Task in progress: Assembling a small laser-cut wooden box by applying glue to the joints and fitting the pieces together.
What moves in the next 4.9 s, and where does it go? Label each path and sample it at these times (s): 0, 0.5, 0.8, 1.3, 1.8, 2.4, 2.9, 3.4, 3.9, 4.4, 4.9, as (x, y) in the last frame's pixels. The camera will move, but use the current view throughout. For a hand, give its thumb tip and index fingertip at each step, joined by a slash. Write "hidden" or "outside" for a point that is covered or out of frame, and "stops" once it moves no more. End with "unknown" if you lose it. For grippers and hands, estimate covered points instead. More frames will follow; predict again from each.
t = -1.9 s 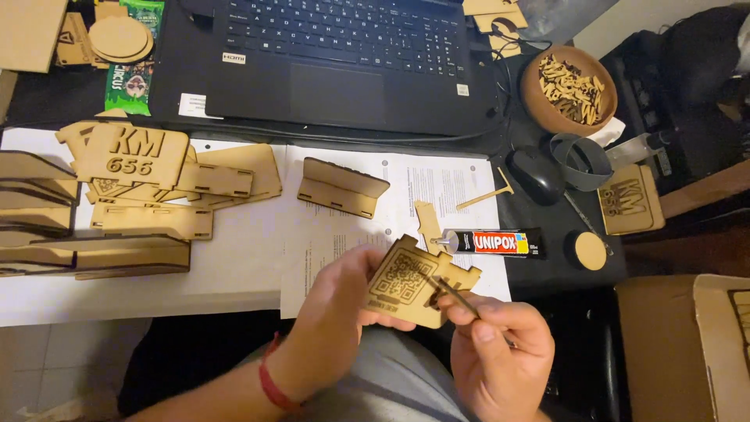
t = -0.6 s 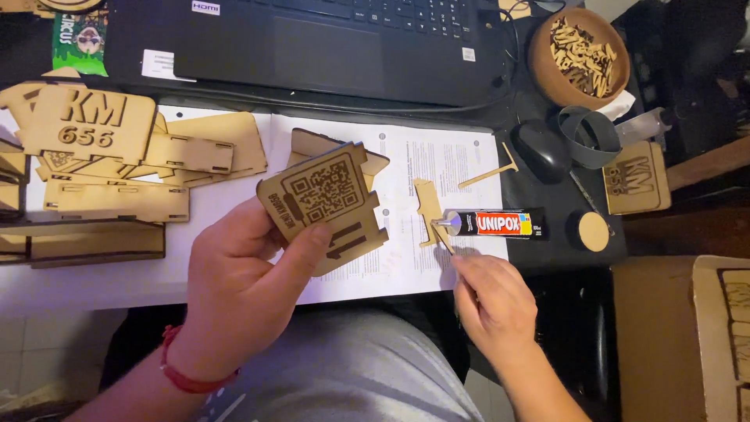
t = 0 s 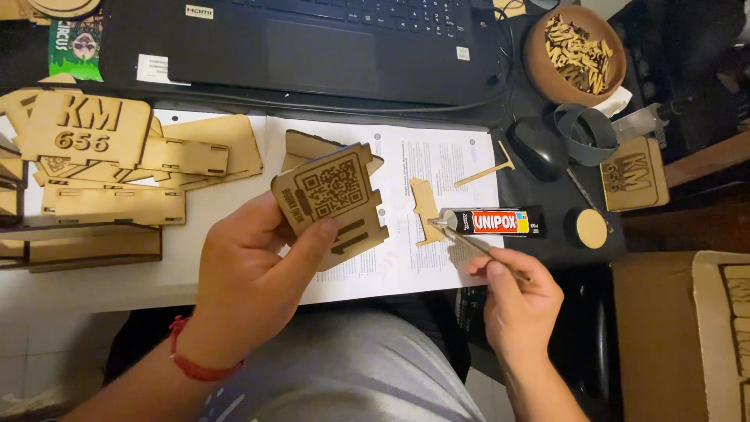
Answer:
wooden panel engraved with QR code and 11: (330, 207) (374, 210) (397, 203) (401, 210) (401, 208) (403, 211) (405, 219) (412, 234) (413, 238) stops
thin wooden applicator stick: (480, 251) (526, 240) (533, 263) (512, 270) (513, 270) (515, 278) (510, 273) (525, 250) (525, 249) (523, 248) (523, 258)
left hand: (329, 222)/(334, 195) (372, 223)/(381, 205) (390, 208)/(404, 195) (392, 212)/(410, 192) (391, 210)/(409, 190) (393, 212)/(414, 193) (396, 217)/(416, 202) (404, 231)/(427, 216) (403, 241)/(420, 238) (403, 246)/(387, 267) (408, 241)/(428, 236)
right hand: (494, 264)/(494, 253) (536, 255)/(538, 236) (553, 277)/(548, 260) (520, 283)/(520, 268) (523, 278)/(523, 268) (538, 285)/(537, 285) (522, 276)/(520, 275) (538, 264)/(542, 251) (539, 249)/(529, 238) (540, 246)/(526, 240) (541, 253)/(528, 248)

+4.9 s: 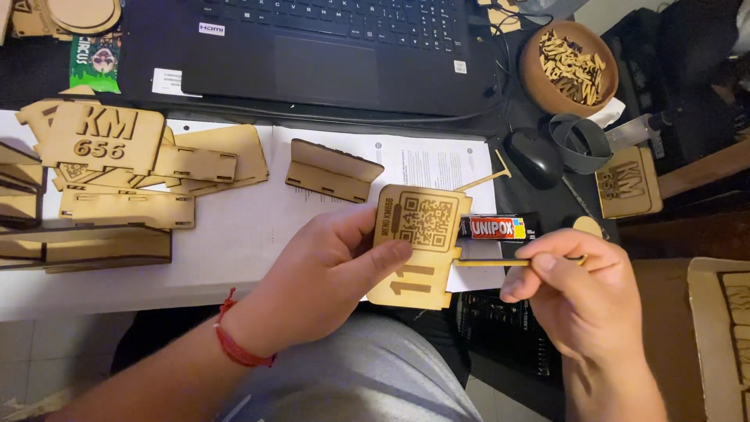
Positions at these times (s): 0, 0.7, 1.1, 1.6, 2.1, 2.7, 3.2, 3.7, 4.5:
wooden panel engraved with QR code and 11: (415, 247) (413, 249) (367, 215) (365, 217) (365, 218) (367, 220) (391, 238) (402, 255) (404, 267)
thin wooden applicator stick: (518, 263) (530, 261) (479, 242) (454, 256) (456, 256) (464, 252) (524, 244) (516, 249) (512, 244)
left hand: (407, 245)/(426, 241) (405, 250)/(428, 235) (357, 217)/(374, 209) (355, 220)/(366, 222) (354, 222)/(372, 211) (355, 223)/(372, 213) (380, 240)/(391, 232) (393, 256)/(414, 245) (395, 262)/(413, 261)
right hand: (535, 257)/(523, 253) (550, 260)/(537, 251) (498, 259)/(483, 250) (466, 276)/(461, 261) (465, 274)/(464, 258) (485, 261)/(470, 250) (538, 266)/(529, 247) (536, 263)/(533, 251) (532, 253)/(526, 250)

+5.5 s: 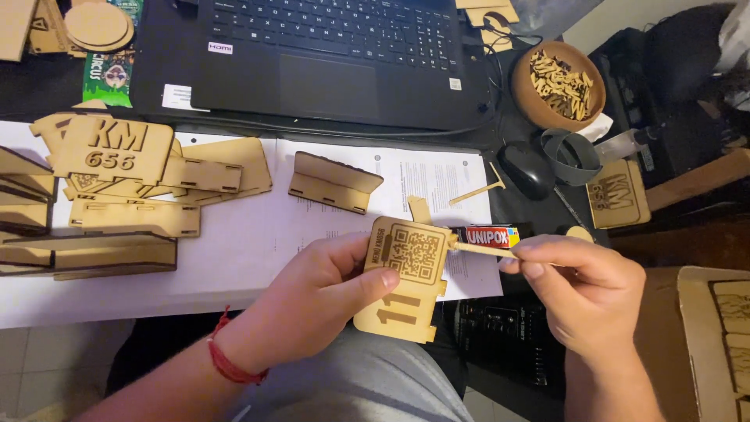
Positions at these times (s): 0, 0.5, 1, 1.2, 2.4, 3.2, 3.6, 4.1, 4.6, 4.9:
wooden panel engraved with QR code and 11: (403, 279) (408, 302) (411, 317) (412, 318) (415, 330) (415, 329) (413, 317) (416, 313) (407, 283) (404, 266)
thin wooden applicator stick: (511, 254) (500, 278) (506, 311) (502, 317) (505, 335) (514, 323) (521, 347) (487, 358) (487, 366) (495, 374)
left hand: (395, 276)/(414, 273) (397, 285)/(429, 270) (402, 318)/(430, 291) (405, 297)/(435, 290) (404, 303)/(429, 290) (404, 303)/(422, 291) (402, 293)/(431, 284) (404, 288)/(431, 277) (391, 260)/(420, 246) (388, 257)/(414, 239)
right hand: (527, 260)/(523, 253) (513, 290)/(511, 278) (520, 329)/(518, 310) (514, 333)/(502, 320) (520, 342)/(519, 336) (531, 331)/(528, 334) (554, 359)/(549, 359) (500, 382)/(503, 376) (501, 388)/(496, 376) (520, 417)/(513, 390)

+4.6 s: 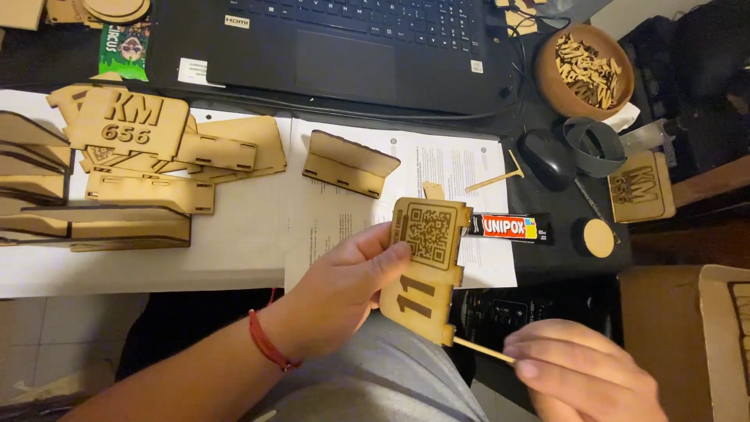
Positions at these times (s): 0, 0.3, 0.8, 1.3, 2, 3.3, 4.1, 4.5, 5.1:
wooden panel engraved with QR code and 11: (423, 270) (422, 252) (419, 251) (421, 255) (428, 281) (430, 293) (428, 288) (430, 296) (429, 295)
thin wooden applicator stick: (504, 358) (512, 365) (507, 320) (528, 324) (504, 317) (504, 320) (510, 373) (501, 360) (511, 341)
left hand: (409, 246)/(438, 233) (406, 242)/(433, 225) (411, 245)/(425, 241) (407, 244)/(434, 234) (417, 262)/(444, 253) (421, 268)/(450, 261) (418, 266)/(445, 261) (420, 272)/(451, 262) (419, 274)/(451, 268)
right hand: (518, 380)/(514, 367) (537, 410)/(531, 383) (529, 334)/(529, 333) (553, 338)/(548, 332) (518, 324)/(516, 326) (530, 331)/(519, 319) (550, 387)/(538, 381) (533, 366)/(523, 366) (533, 368)/(529, 357)

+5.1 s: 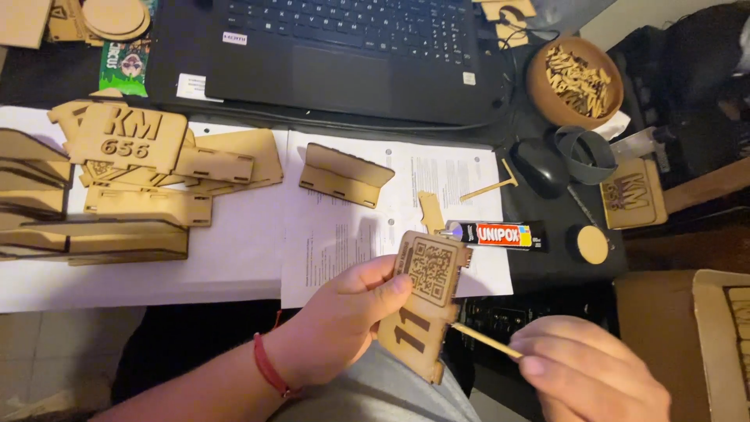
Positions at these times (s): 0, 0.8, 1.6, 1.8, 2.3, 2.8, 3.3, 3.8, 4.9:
wooden panel engraved with QR code and 11: (422, 304) (418, 310) (421, 303) (421, 314) (399, 315) (408, 327) (402, 332) (401, 335) (392, 341)
thin wooden applicator stick: (504, 348) (525, 297) (547, 289) (580, 312) (528, 349) (511, 327) (520, 303) (512, 312) (515, 213)
left hand: (412, 283)/(444, 277) (405, 293)/(429, 294) (400, 297)/(402, 314) (367, 302)/(405, 306) (379, 318)/(391, 320) (389, 331)/(398, 335) (385, 338)/(393, 338) (390, 337)/(384, 338) (384, 345)/(375, 350)
right hand: (526, 375)/(521, 364) (549, 309)/(545, 307) (575, 302)/(573, 298) (609, 333)/(610, 318) (557, 356)/(556, 350) (540, 331)/(540, 332) (539, 303)/(535, 295) (529, 306)/(522, 302) (544, 219)/(534, 213)

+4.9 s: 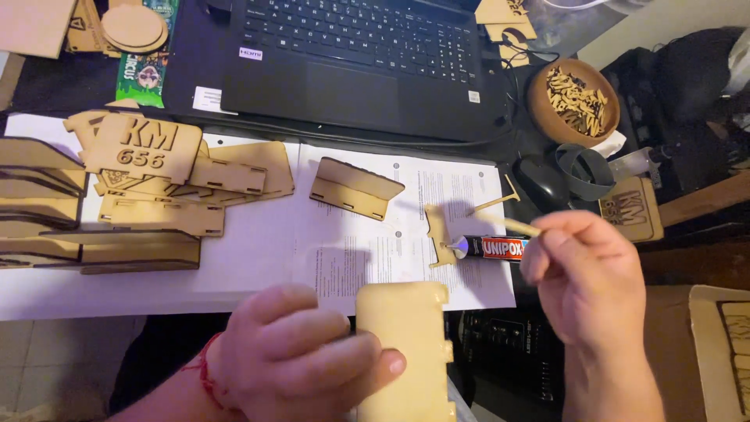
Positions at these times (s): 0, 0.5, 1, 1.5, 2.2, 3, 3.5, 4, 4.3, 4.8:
wooden panel engraved with QR code and 11: (404, 352) (357, 241) (387, 253) (396, 251) (415, 266) (399, 259) (401, 265) (408, 268) (407, 273) (362, 249)
thin wooden applicator stick: (520, 227) (507, 283) (516, 277) (519, 302) (493, 279) (526, 282) (432, 323) (404, 350) (474, 339) (602, 319)
left hand: (396, 356)/(388, 361) (343, 256)/(354, 262) (365, 281)/(377, 288) (374, 273)/(390, 269) (389, 287)/(401, 291) (375, 278)/(386, 280) (389, 286)/(392, 291) (387, 289)/(387, 310) (384, 295)/(387, 311) (334, 276)/(346, 264)
right hand: (548, 234)/(538, 228) (500, 297)/(503, 283) (526, 285)/(504, 275) (528, 306)/(513, 298) (502, 282)/(499, 277) (540, 283)/(524, 284) (453, 333)/(436, 316) (430, 363)/(409, 347) (450, 341)/(425, 306) (605, 329)/(595, 316)

